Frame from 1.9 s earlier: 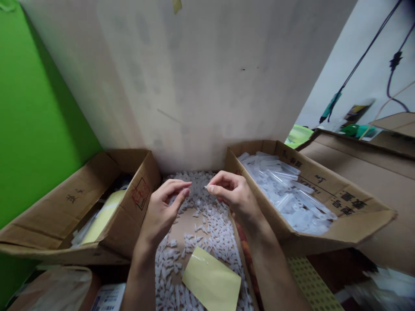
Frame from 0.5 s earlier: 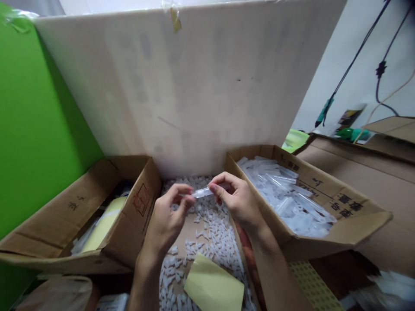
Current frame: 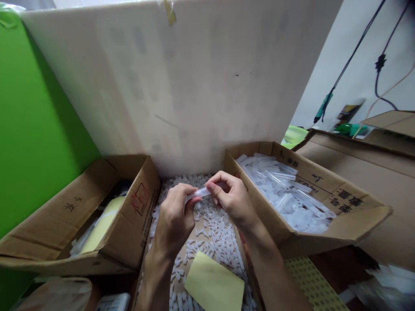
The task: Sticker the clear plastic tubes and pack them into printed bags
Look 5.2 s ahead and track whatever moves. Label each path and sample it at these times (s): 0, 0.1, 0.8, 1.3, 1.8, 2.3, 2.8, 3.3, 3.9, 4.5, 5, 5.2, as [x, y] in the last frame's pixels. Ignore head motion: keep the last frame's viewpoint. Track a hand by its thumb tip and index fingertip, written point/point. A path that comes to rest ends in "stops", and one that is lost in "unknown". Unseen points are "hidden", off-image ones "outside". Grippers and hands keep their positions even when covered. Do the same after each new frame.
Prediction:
clear plastic tube: [200, 194] [202, 196] [218, 182] [210, 195] [208, 203] [206, 206] [205, 207] [206, 208] [208, 204] [205, 209] stops
yellow sticker sheet: [215, 283] [215, 283] [217, 280] [202, 214] [214, 228] [216, 232] [215, 233] [216, 233] [215, 234] [216, 236] stops
left hand: [196, 195]/[199, 196] [196, 197]/[200, 199] [204, 253]/[200, 245] [190, 199]/[191, 194] [192, 202]/[196, 205] [192, 207]/[193, 211] [191, 208]/[192, 213] [191, 206]/[192, 211] [187, 204]/[189, 208] [192, 208]/[192, 214] stops
right hand: [203, 183]/[208, 189] [202, 182]/[209, 190] [212, 177]/[213, 178] [197, 198]/[194, 198] [207, 204]/[195, 206] [208, 208]/[196, 211] [206, 209]/[196, 212] [208, 210]/[197, 213] [207, 208]/[201, 214] [206, 211]/[198, 218] [206, 214]/[199, 221] [206, 215]/[201, 222]

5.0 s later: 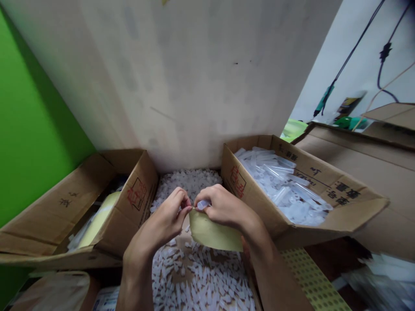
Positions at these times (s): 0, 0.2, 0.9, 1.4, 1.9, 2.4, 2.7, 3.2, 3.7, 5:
yellow sticker sheet: [215, 231] [215, 232] [210, 230] [207, 230] [207, 231] [207, 232] [207, 231] [207, 232] [206, 231] [206, 227]
left hand: [189, 205]/[190, 210] [189, 205]/[190, 210] [184, 198]/[184, 206] [195, 198]/[195, 208] [197, 198]/[196, 207] [196, 199]/[195, 207] [195, 198]/[194, 207] [194, 199]/[194, 208] [193, 195]/[194, 204] [194, 199]/[195, 203]
right hand: [203, 208]/[197, 215] [204, 209]/[199, 216] [198, 204]/[195, 209] [195, 204]/[197, 211] [196, 205]/[201, 212] [195, 205]/[198, 213] [193, 205]/[198, 212] [196, 205]/[200, 213] stops

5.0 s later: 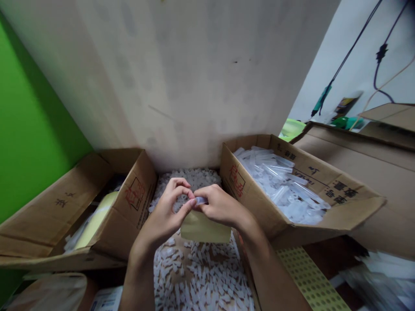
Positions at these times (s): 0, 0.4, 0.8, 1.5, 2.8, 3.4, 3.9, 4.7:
clear plastic tube: [200, 200] [203, 198] [205, 188] hidden outside outside hidden hidden
yellow sticker sheet: [206, 227] [204, 225] [189, 212] [171, 165] outside outside outside hidden
left hand: [194, 199]/[194, 203] [198, 199]/[192, 193] [180, 202]/[177, 208] [159, 187]/[160, 188] outside outside outside/[197, 296] outside
right hand: [197, 205]/[201, 212] [197, 203]/[197, 210] [200, 187]/[198, 198] [206, 169]/[202, 197] outside outside/[297, 287] unknown

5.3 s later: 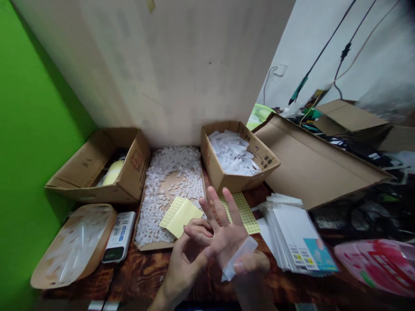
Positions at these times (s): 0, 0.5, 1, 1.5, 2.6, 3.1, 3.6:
clear plastic tube: [239, 258] [231, 249] [242, 262] [247, 271] [245, 263] [241, 262] [240, 259]
left hand: [212, 248]/[212, 241] [208, 237]/[208, 236] [210, 244]/[213, 246] [211, 253]/[214, 252] [212, 249]/[213, 247] [208, 245]/[211, 246] [209, 240]/[211, 243]
right hand: [248, 277]/[228, 190] [231, 259]/[218, 192] [246, 282]/[228, 190] [260, 277]/[239, 193] [249, 281]/[233, 190] [230, 263]/[224, 188] [231, 253]/[224, 188]

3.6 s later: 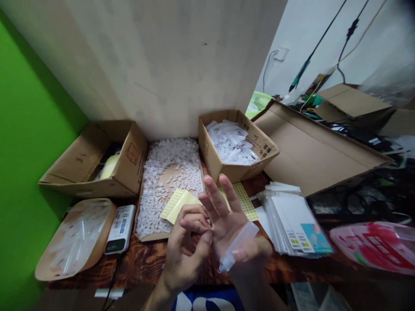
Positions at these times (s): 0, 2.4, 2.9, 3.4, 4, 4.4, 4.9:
clear plastic tube: [238, 246] [274, 224] [223, 232] [214, 200] [202, 219] hidden hidden
white and teal printed bag: hidden [249, 204] [216, 205] [182, 233] [188, 236] [182, 237] [177, 232]
right hand: [229, 240]/[222, 177] [258, 203]/[253, 200] [215, 221]/[207, 209] [212, 194]/[209, 192] [205, 207]/[211, 203] [204, 212]/[202, 226] [192, 184]/[191, 190]

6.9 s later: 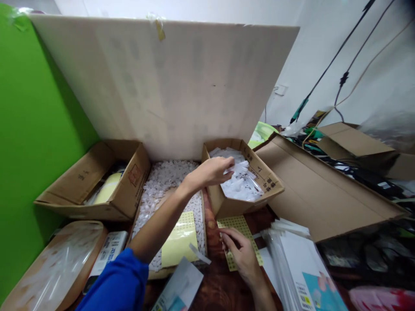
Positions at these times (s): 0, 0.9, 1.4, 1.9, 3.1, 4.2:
clear plastic tube: [229, 170] [202, 251] [206, 255] [211, 256] [199, 256] [199, 255]
left hand: [230, 175]/[230, 170] [192, 257]/[201, 252] [197, 259]/[205, 260] [203, 256]/[211, 261] [192, 256]/[196, 256] [194, 257]/[199, 255]
right hand: [221, 234]/[216, 232] [212, 249]/[211, 250] [215, 252]/[220, 259] [220, 251]/[227, 261] [209, 244]/[206, 254] [201, 249]/[201, 250]

